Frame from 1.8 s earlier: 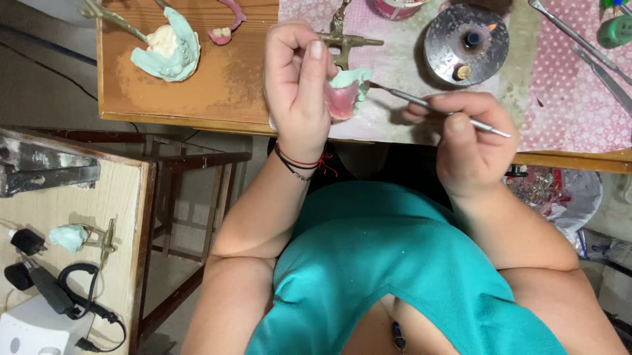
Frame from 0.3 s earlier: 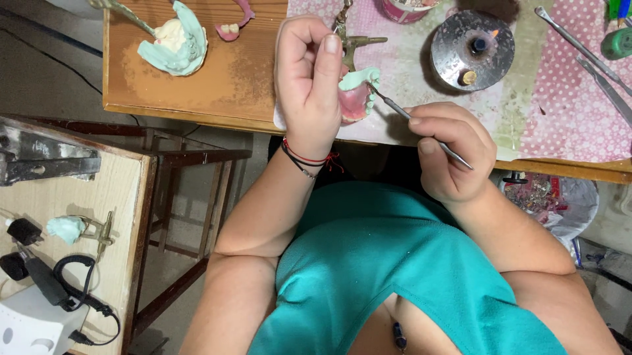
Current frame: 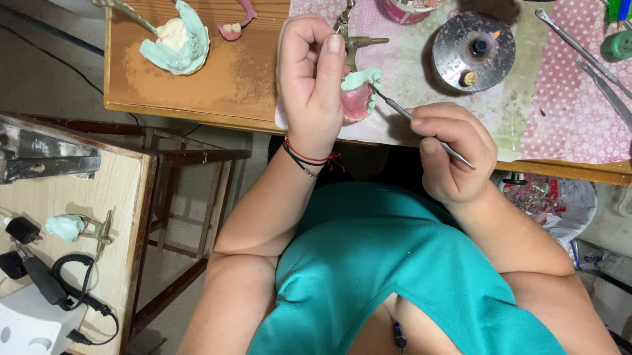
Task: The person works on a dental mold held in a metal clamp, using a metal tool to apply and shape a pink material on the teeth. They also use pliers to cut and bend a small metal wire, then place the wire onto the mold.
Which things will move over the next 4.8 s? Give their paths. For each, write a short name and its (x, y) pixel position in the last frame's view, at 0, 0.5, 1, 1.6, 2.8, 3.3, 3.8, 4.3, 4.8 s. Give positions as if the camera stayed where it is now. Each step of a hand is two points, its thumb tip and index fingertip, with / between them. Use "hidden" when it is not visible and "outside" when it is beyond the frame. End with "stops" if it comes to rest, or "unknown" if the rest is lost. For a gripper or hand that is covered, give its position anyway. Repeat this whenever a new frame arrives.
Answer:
green dental mold with pink wax denture on brass clamp: (357, 93) (357, 93) (356, 94) (359, 95) (353, 100) (347, 97) (334, 93) (326, 91) (327, 94)
metal wax spatula: (421, 126) (425, 130) (424, 126) (538, 83) (532, 75) (543, 78) stops
left hand: (331, 38)/(333, 47) (330, 40)/(332, 46) (330, 38)/(332, 44) (331, 39)/(331, 43) (327, 94)/(330, 98) (360, 130)/(355, 136) (333, 132)/(323, 139) (344, 111)/(345, 120) (319, 112)/(307, 116)
right hand: (431, 136)/(418, 125) (437, 141)/(421, 132) (431, 136)/(418, 125) (551, 94)/(537, 86) (547, 89)/(543, 78) (577, 92)/(573, 95) (425, 133)/(418, 130) (360, 105)/(355, 102) (360, 92)/(364, 100)

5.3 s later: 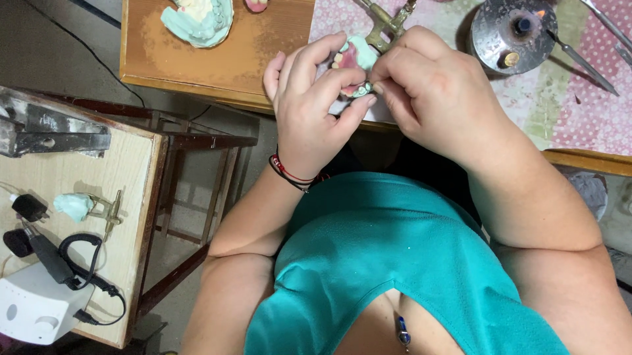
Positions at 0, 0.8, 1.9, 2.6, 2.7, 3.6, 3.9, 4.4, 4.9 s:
left hand: (372, 93)/(363, 82) (372, 94)/(362, 87) (368, 83)/(365, 80) (374, 94)/(361, 89) (374, 93)/(361, 89) (375, 86)/(375, 80) stops
right hand: (384, 81)/(377, 80) (396, 61)/(386, 56) (385, 87)/(370, 74) (384, 87)/(370, 73) (385, 85)/(370, 75) (384, 88)/(379, 66) (385, 87)/(380, 67) (383, 106)/(382, 102) (381, 107)/(377, 98)

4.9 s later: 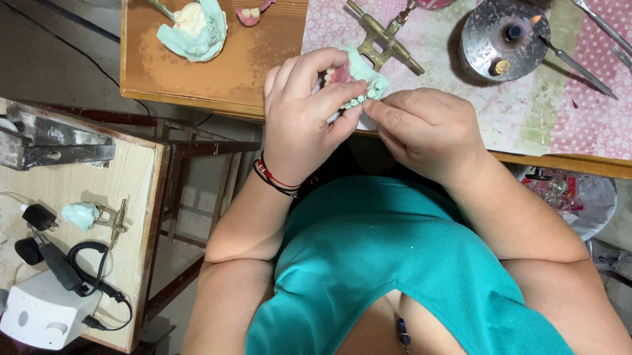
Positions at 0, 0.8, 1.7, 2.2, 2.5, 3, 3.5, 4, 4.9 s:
right hand: (371, 116)/(367, 107) (371, 112)/(367, 107) (373, 111)/(366, 106) (379, 108)/(373, 104) (376, 110)/(369, 104) (374, 110)/(367, 106) (374, 109)/(367, 106) (375, 108)/(367, 107) (388, 103)/(377, 101)

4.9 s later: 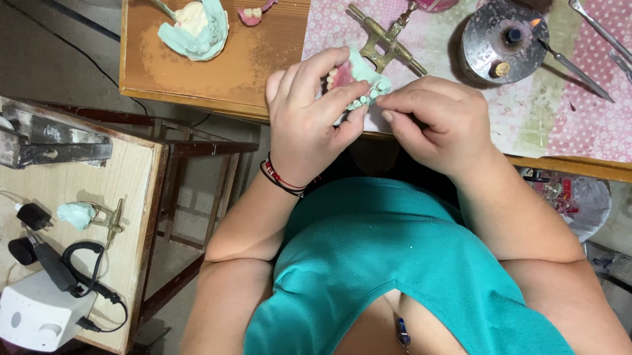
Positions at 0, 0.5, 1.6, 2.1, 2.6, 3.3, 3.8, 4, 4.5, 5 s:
left hand: (364, 100)/(366, 87) (365, 100)/(367, 86) (372, 102)/(366, 85) (371, 114)/(346, 61) (369, 113)/(350, 70) (365, 110)/(345, 64) (369, 113)/(317, 42) (369, 111)/(318, 42) (371, 112)/(318, 40) (361, 107)/(308, 36)
right hand: (390, 104)/(379, 102) (394, 98)/(392, 86) (395, 97)/(392, 85) (390, 93)/(385, 64) (381, 98)/(381, 64) (373, 103)/(378, 66) (372, 102)/(381, 64) (372, 102)/(381, 64) (372, 101)/(381, 63) (378, 105)/(384, 73)

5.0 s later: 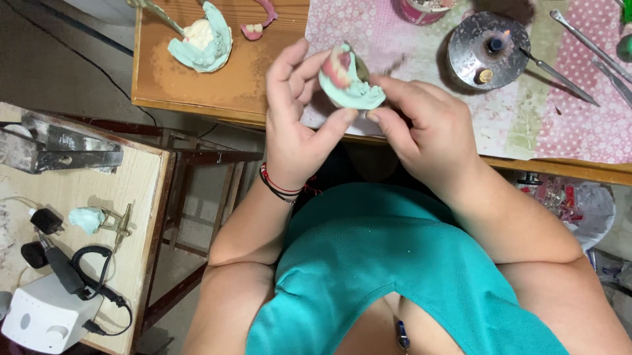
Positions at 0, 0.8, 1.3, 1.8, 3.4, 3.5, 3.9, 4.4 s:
green dental mold with pink wax denture on brass clamp: (350, 81) (361, 96) (359, 98) (336, 74) (384, 69) stops
thin metal carving tool: (614, 78) (614, 78) (614, 78) (614, 78) hidden (619, 109) (461, 95) (420, 49)
left hand: (354, 111)/(304, 47) (336, 114)/(343, 64) (362, 160)/(353, 52) (354, 101)/(329, 55) (367, 83)/(360, 55) (386, 107)/(367, 75) (390, 99)/(381, 82) (390, 94)/(378, 80)
right hand: (370, 109)/(375, 80) (353, 139)/(365, 122) (353, 132)/(368, 115) (397, 116)/(422, 127) unknown

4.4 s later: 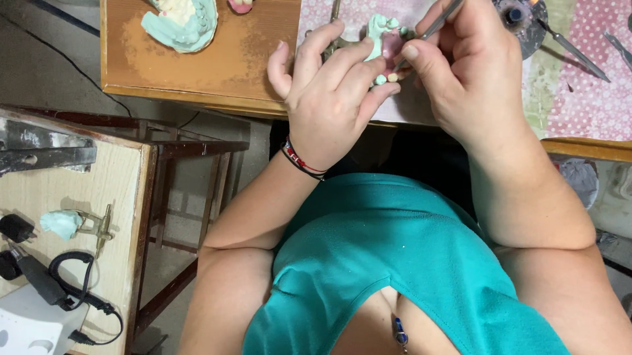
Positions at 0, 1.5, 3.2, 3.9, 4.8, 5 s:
green dental mold with pink wax denture on brass clamp: (387, 49) (391, 51) (395, 38) stops
metal wax spatula: (573, 50) hidden hidden (588, 56) (534, 108) (450, 126)
thin metal carving tool: (434, 27) (586, 23) hidden outside stops
left hand: (399, 78)/(384, 63) (406, 79)/(385, 66) outside/(298, 5) outside/(305, 14) (411, 73)/(404, 46) (405, 73)/(408, 46)
right hand: (407, 38)/(424, 36) (605, 5)/(585, 16) (631, 53)/(618, 41) (611, 49)/(585, 50) (553, 93)/(524, 70) (437, 114)/(438, 108)

